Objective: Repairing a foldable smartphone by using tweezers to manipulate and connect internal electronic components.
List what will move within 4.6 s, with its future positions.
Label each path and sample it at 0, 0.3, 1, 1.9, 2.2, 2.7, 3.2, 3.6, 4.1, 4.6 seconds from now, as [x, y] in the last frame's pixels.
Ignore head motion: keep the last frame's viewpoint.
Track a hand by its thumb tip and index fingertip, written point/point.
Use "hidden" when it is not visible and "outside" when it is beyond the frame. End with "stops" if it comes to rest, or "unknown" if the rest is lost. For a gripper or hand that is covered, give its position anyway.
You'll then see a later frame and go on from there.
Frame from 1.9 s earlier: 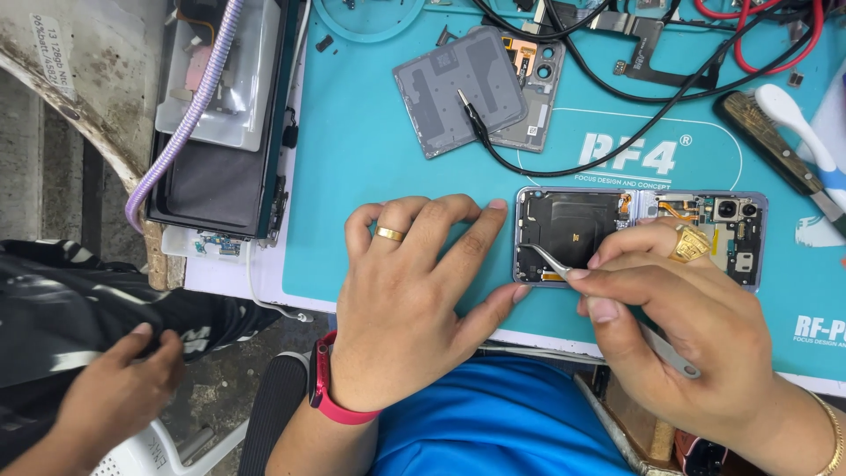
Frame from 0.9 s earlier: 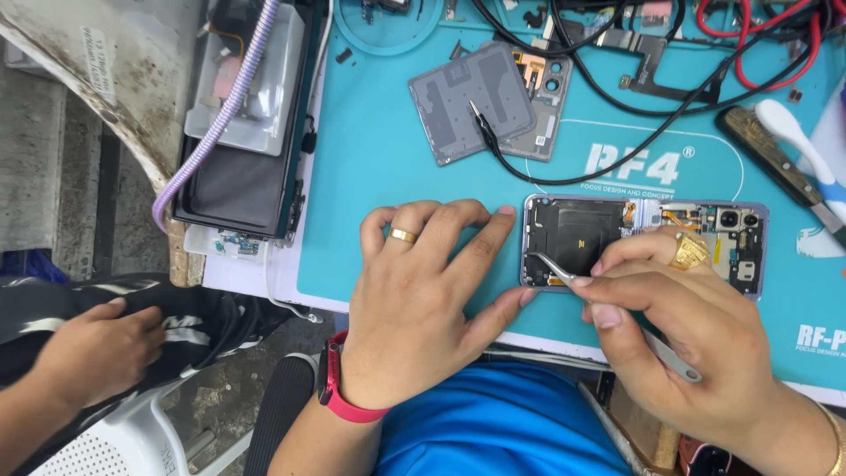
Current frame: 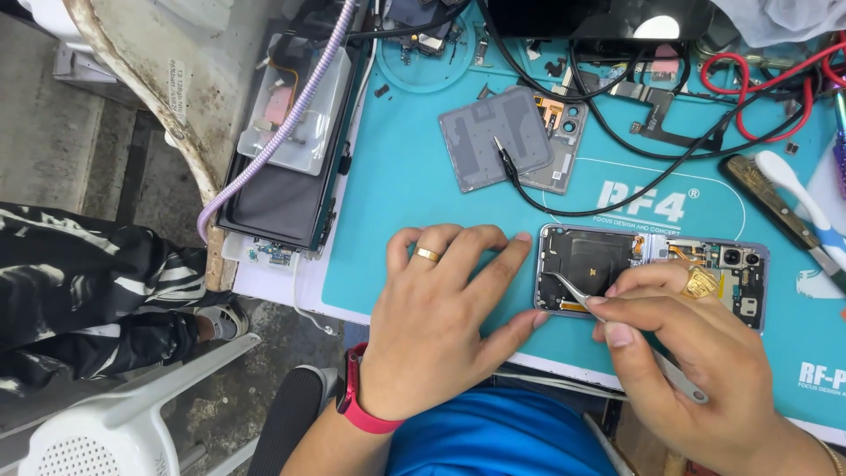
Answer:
curved metal tweezers: [627, 333] [623, 341] [627, 335] [625, 337] [640, 331] [689, 324] [695, 322] [711, 328] [650, 332] [629, 339]
left hand: [546, 310]/[525, 240] [546, 313]/[525, 242] [547, 313]/[524, 241] [547, 313]/[524, 241] [547, 317]/[527, 244] [508, 268]/[536, 286] [535, 263]/[537, 283] [455, 273]/[489, 286] [520, 271]/[528, 274] [485, 267]/[520, 253]
right hand: [616, 325]/[590, 308] [610, 338]/[587, 315] [618, 331]/[593, 311] [615, 334]/[593, 316] [634, 325]/[613, 308] [692, 315]/[677, 301] [695, 309]/[679, 295] [712, 329]/[701, 250] [610, 318]/[611, 305] [599, 339]/[593, 317]

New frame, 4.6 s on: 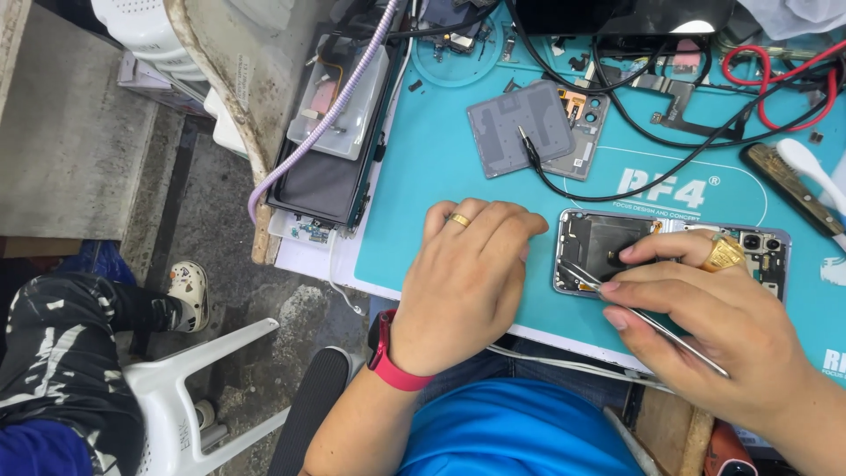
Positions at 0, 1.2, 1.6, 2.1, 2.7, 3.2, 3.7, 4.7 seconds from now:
curved metal tweezers: [642, 317] [645, 312] [641, 339] [651, 338] [692, 305] stops
left hand: [505, 245]/[538, 232] [556, 263]/[553, 241] [546, 262]/[554, 269] [556, 274]/[549, 266] [540, 264]/[558, 265] [540, 262]/[553, 267] [537, 266]/[557, 272] [534, 258]/[549, 262]
right hand: [613, 317]/[608, 296] [622, 315]/[611, 292] [618, 347]/[605, 314] [623, 343]/[616, 316] [663, 288]/[663, 269] stops

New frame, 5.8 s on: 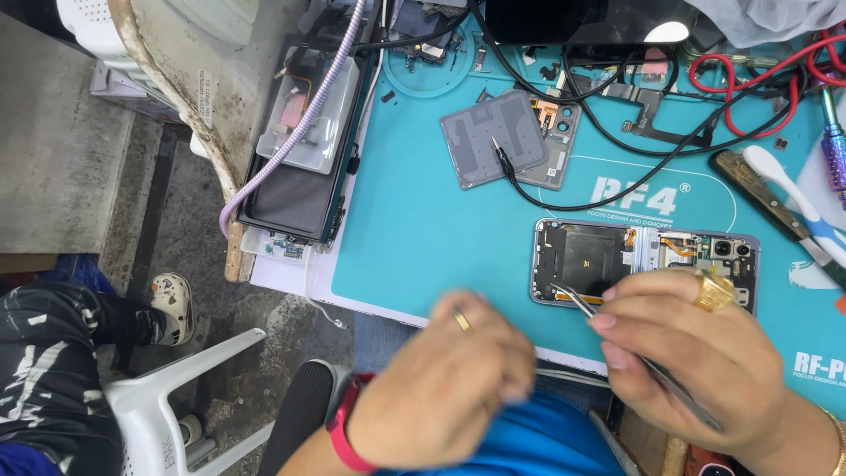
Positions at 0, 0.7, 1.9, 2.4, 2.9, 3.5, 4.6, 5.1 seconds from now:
curved metal tweezers: [637, 353] [611, 294] [598, 284] [602, 282] [605, 284] [603, 283] [606, 280] [620, 286]
left hand: [490, 361]/[516, 399] [515, 305]/[526, 279] [542, 310]/[540, 256] stops
right hand: [610, 352]/[606, 325] [600, 300]/[592, 263] [597, 296]/[579, 266] [600, 291]/[585, 265] [600, 293]/[587, 263] [601, 290]/[587, 262] [603, 290]/[591, 258] [615, 286]/[605, 255]

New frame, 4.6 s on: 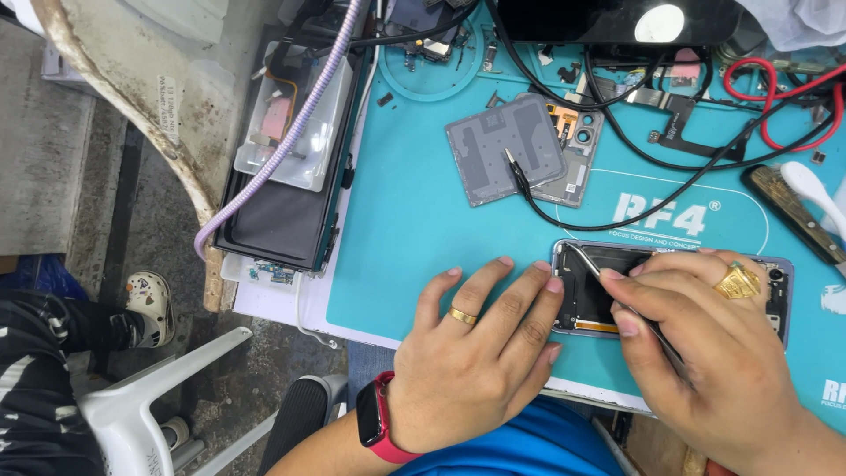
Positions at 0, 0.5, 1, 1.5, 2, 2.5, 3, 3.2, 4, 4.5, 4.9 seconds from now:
curved metal tweezers: [627, 305] [642, 313] [636, 309] [642, 311] [644, 313] [669, 326] [743, 337] [725, 332] [746, 339] stops
right hand: [623, 317]/[609, 281] [636, 313]/[624, 277] [628, 314]/[617, 281] [633, 312]/[624, 277] [634, 316]/[624, 281] [653, 311]/[642, 292] [724, 324]/[716, 297] [711, 315]/[704, 293] [726, 317]/[723, 294] stops

